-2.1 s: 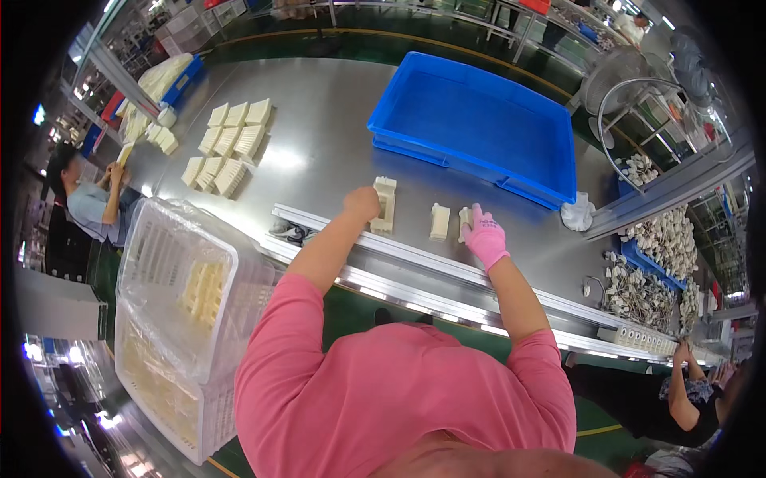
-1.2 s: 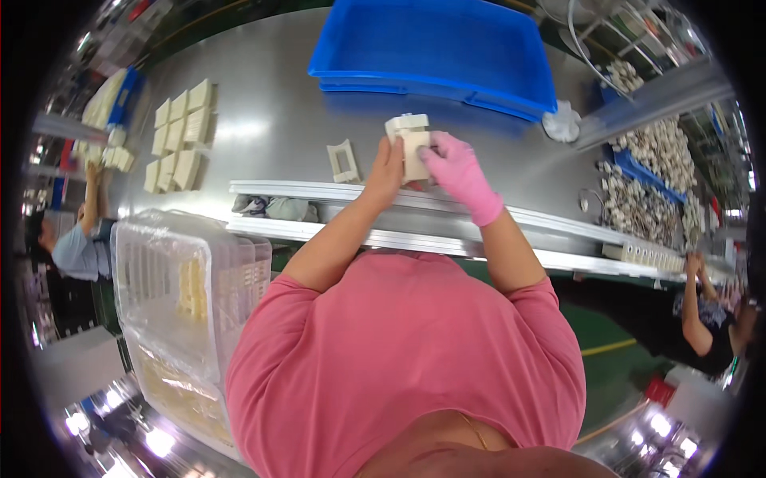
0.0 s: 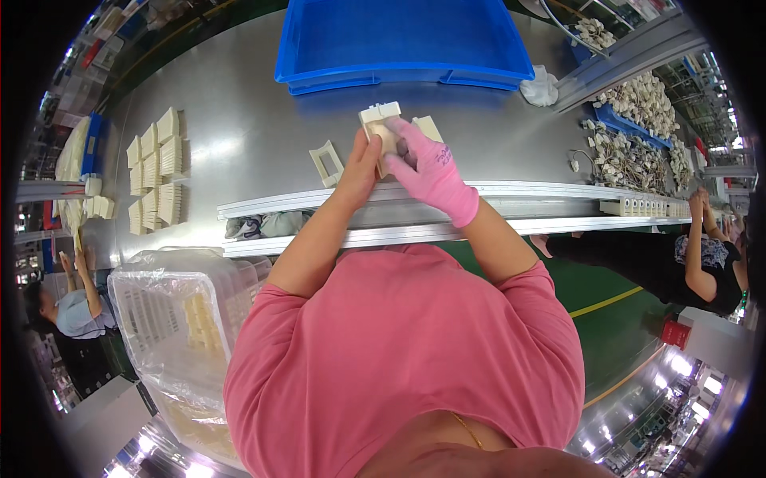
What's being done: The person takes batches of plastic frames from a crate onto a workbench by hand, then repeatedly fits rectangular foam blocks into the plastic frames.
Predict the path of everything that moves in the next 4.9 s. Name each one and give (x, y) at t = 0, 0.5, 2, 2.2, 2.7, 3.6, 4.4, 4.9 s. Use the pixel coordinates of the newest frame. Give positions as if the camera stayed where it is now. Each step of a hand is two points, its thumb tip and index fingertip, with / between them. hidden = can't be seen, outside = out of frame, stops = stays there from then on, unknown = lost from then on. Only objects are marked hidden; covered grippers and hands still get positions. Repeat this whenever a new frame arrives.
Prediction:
cream plastic frame: (382, 135) (425, 195) (577, 206) (577, 206) (577, 206) hidden hidden hidden
rectangular foam block: (384, 143) (428, 199) hidden hidden hidden hidden hidden hidden
cream plastic frame: (327, 164) (327, 164) (383, 129) (384, 128) (382, 130) (598, 207) hidden hidden
batch of cream plastic frames: hidden hidden hidden hidden hidden hidden (195, 310) (210, 302)
left hand: (377, 136)/(384, 121) (398, 167)/(407, 165) (370, 125)/(381, 113) (368, 124)/(379, 111) (374, 127)/(382, 114) (369, 147)/(374, 142) (174, 318)/(172, 315) (199, 330)/(190, 327)
right hand: (395, 158)/(392, 125) (439, 187)/(429, 149) (392, 145)/(399, 114) (392, 143)/(398, 112) (393, 150)/(392, 118) (567, 183)/(575, 173) (196, 329)/(194, 324) (203, 280)/(204, 275)

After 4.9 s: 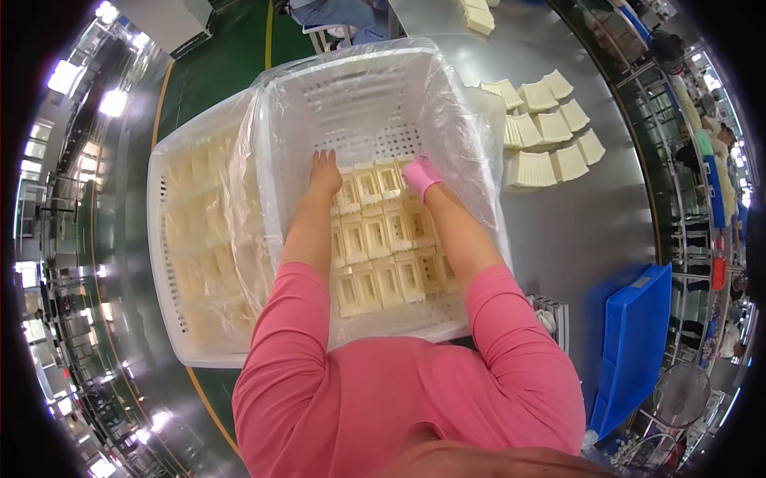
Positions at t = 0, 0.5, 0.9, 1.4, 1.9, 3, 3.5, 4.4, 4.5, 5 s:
batch of cream plastic frames: (372, 183) (368, 190) (373, 190) (369, 192) (373, 191) (481, 105) (583, 296) (585, 336) stops
left hand: (333, 169)/(331, 151) (334, 163)/(327, 151) (340, 170)/(330, 171) (343, 180)/(333, 188) (353, 181)/(341, 190) (424, 84)/(383, 41) (593, 275)/(583, 244) (583, 357)/(579, 347) (587, 352)/(582, 344) (593, 372)/(585, 374)
right hand: (404, 174)/(407, 173) (417, 166)/(415, 159) (408, 168)/(410, 159) (400, 173)/(407, 173) (399, 169)/(400, 177) (521, 149)/(565, 135) (595, 328)/(590, 320) (560, 359)/(567, 346) (564, 367)/(575, 353) (565, 390)/(571, 392)

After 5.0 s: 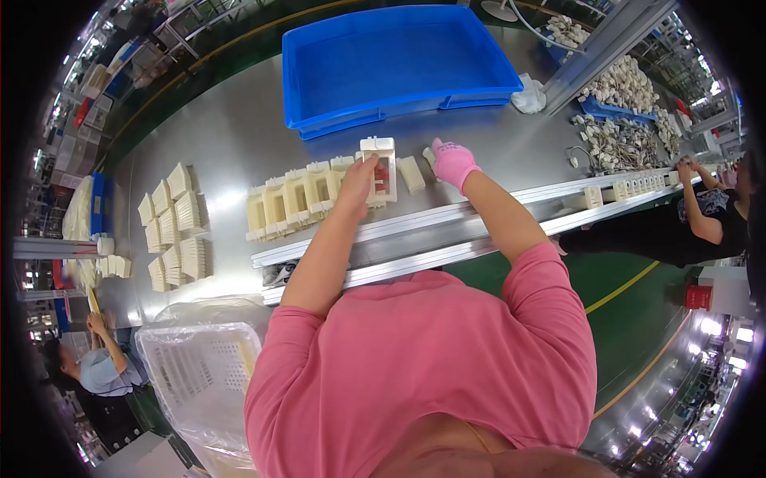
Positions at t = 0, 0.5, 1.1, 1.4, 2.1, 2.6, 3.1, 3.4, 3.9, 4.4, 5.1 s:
cream plastic frame: (378, 171) (394, 163) (397, 168) (417, 205) (575, 198) (575, 198) (575, 198) (575, 198) hidden hidden hidden
rectangular foam block: (431, 161) (400, 169) (402, 175) (420, 206) hidden hidden hidden hidden hidden hidden hidden
cream plastic frame: hidden hidden hidden (378, 170) (375, 148) (400, 155) (401, 157) (423, 177) (556, 200) (556, 200) hidden
rectangular foam block: hidden hidden hidden hidden (430, 164) (413, 165) (401, 166) (422, 185) hidden hidden hidden
cream plastic frame: hidden hidden hidden hidden (387, 171) (387, 171) (387, 171) (387, 171) (373, 195) (389, 139) (407, 149)
rectangular foam block: hidden hidden hidden hidden hidden hidden hidden hidden (435, 161) (437, 157) (410, 159)
left hand: (372, 155)/(379, 163) (389, 162)/(385, 156) (398, 164)/(400, 157) (421, 196)/(431, 195) (370, 137)/(376, 122) (394, 152)/(396, 148) (396, 155)/(402, 146) (424, 178)/(428, 174) (384, 187)/(383, 188) (378, 142)/(377, 132) (391, 152)/(399, 143)
right hand: (433, 162)/(441, 148) (407, 168)/(412, 152) (414, 181)/(406, 151) (437, 186)/(423, 147) (429, 168)/(437, 150) (416, 162)/(419, 162) (412, 171)/(409, 142) (435, 171)/(436, 129) (481, 173)/(490, 165) (435, 156)/(441, 147) (412, 167)/(419, 139)

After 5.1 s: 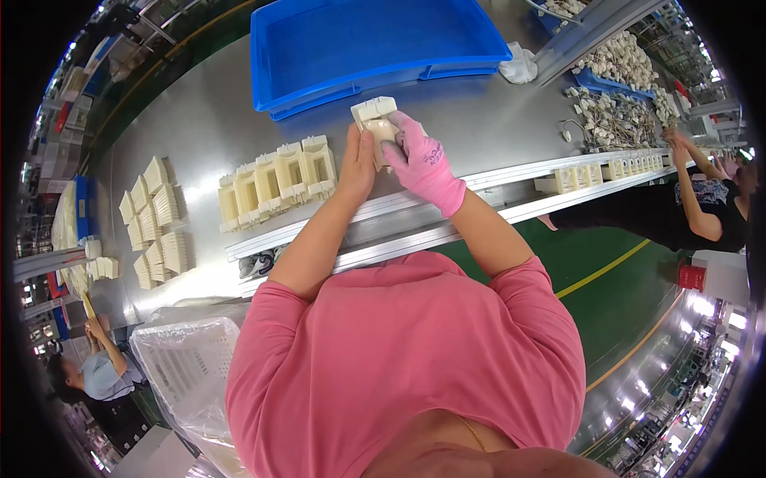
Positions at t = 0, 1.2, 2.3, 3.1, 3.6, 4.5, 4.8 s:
cream plastic frame: (377, 129) (543, 184) (543, 184) hidden hidden hidden hidden
cream plastic frame: (318, 165) (325, 169) (372, 129) (454, 200) (531, 187) hidden hidden
rectangular foam block: hidden (417, 138) (378, 140) (454, 202) hidden hidden hidden
cream plastic frame: hidden hidden (319, 165) (319, 165) (339, 133) (372, 129) (370, 135)
rectangular foam block: hidden hidden hidden (416, 139) (414, 139) (379, 139) (374, 143)
left hand: (365, 130)/(374, 119) (327, 172)/(339, 172) (359, 130)/(369, 121) (369, 155)/(369, 140) (328, 126)/(334, 110) (363, 129)/(371, 120) (366, 132)/(373, 122)
right hand: (387, 147)/(394, 117) (445, 142)/(452, 127) (384, 145)/(388, 117) (460, 185)/(458, 160) (421, 142)/(426, 129) (383, 145)/(390, 117) (380, 156)/(375, 122)

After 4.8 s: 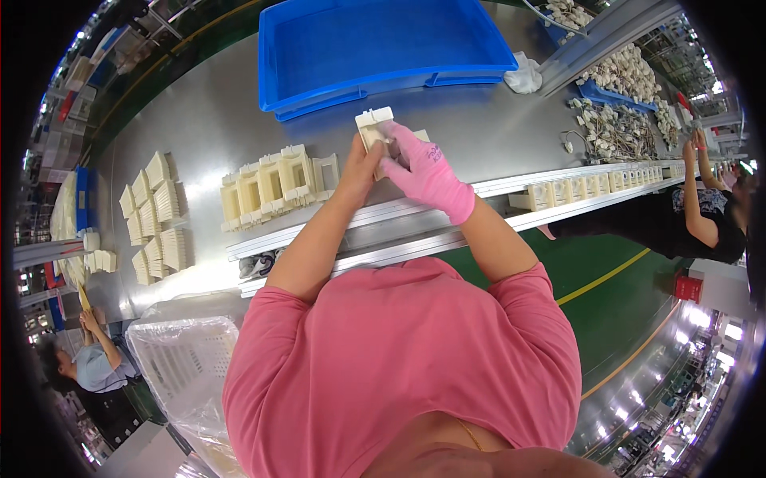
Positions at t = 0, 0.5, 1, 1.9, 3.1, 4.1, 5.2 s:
cream plastic frame: (377, 140) (421, 198) hidden hidden hidden hidden hidden
rectangular foam block: (379, 148) (420, 201) hidden hidden hidden hidden hidden
cream plastic frame: (326, 177) (326, 177) (338, 184) (373, 141) (475, 211) hidden hidden
rectangular foam block: hidden (420, 143) (420, 143) (388, 149) hidden hidden hidden
cream plastic frame: hidden hidden hidden (299, 176) (299, 176) (342, 145) (369, 150)
rectangular foam block: hidden hidden hidden hidden (392, 156) (386, 139) (372, 159)
left hand: (372, 137)/(379, 127) (406, 188)/(414, 182) (341, 175)/(345, 174) (370, 135)/(373, 135) (339, 169)/(356, 158) (335, 133)/(344, 135) (367, 144)/(376, 136)
right hand: (386, 161)/(382, 127) (435, 193)/(421, 147) (506, 164)/(507, 144) (392, 143)/(399, 142) (471, 203)/(473, 170) (386, 145)/(395, 132) (384, 165)/(376, 131)

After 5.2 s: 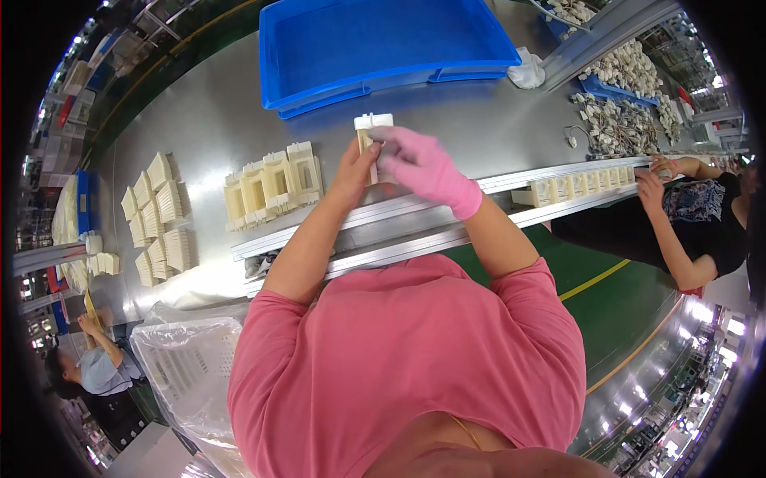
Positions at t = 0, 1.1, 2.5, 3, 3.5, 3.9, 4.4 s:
cream plastic frame: (375, 147) (535, 194) (535, 194) hidden hidden hidden hidden
cream plastic frame: (305, 172) (349, 129) (390, 147) (530, 203) (606, 180) stops
rectangular foam block: hidden (385, 138) (391, 154) hidden hidden hidden hidden
cream plastic frame: hidden (309, 183) (309, 183) (309, 185) (362, 127) (357, 132) (366, 126)
rectangular foam block: hidden hidden hidden (398, 157) (394, 155) (390, 149) (373, 138)
left hand: (372, 142)/(381, 133) (337, 112)/(341, 89) (391, 145)/(398, 137) (312, 173)/(325, 167) (349, 130)/(350, 109) (354, 130)/(354, 130) (354, 128)/(366, 115)
right hand: (391, 162)/(382, 128) (389, 165)/(388, 140) (412, 151)/(412, 110) (512, 196)/(516, 174) (398, 159)/(402, 144) (393, 146)/(395, 146) (380, 145)/(384, 113)

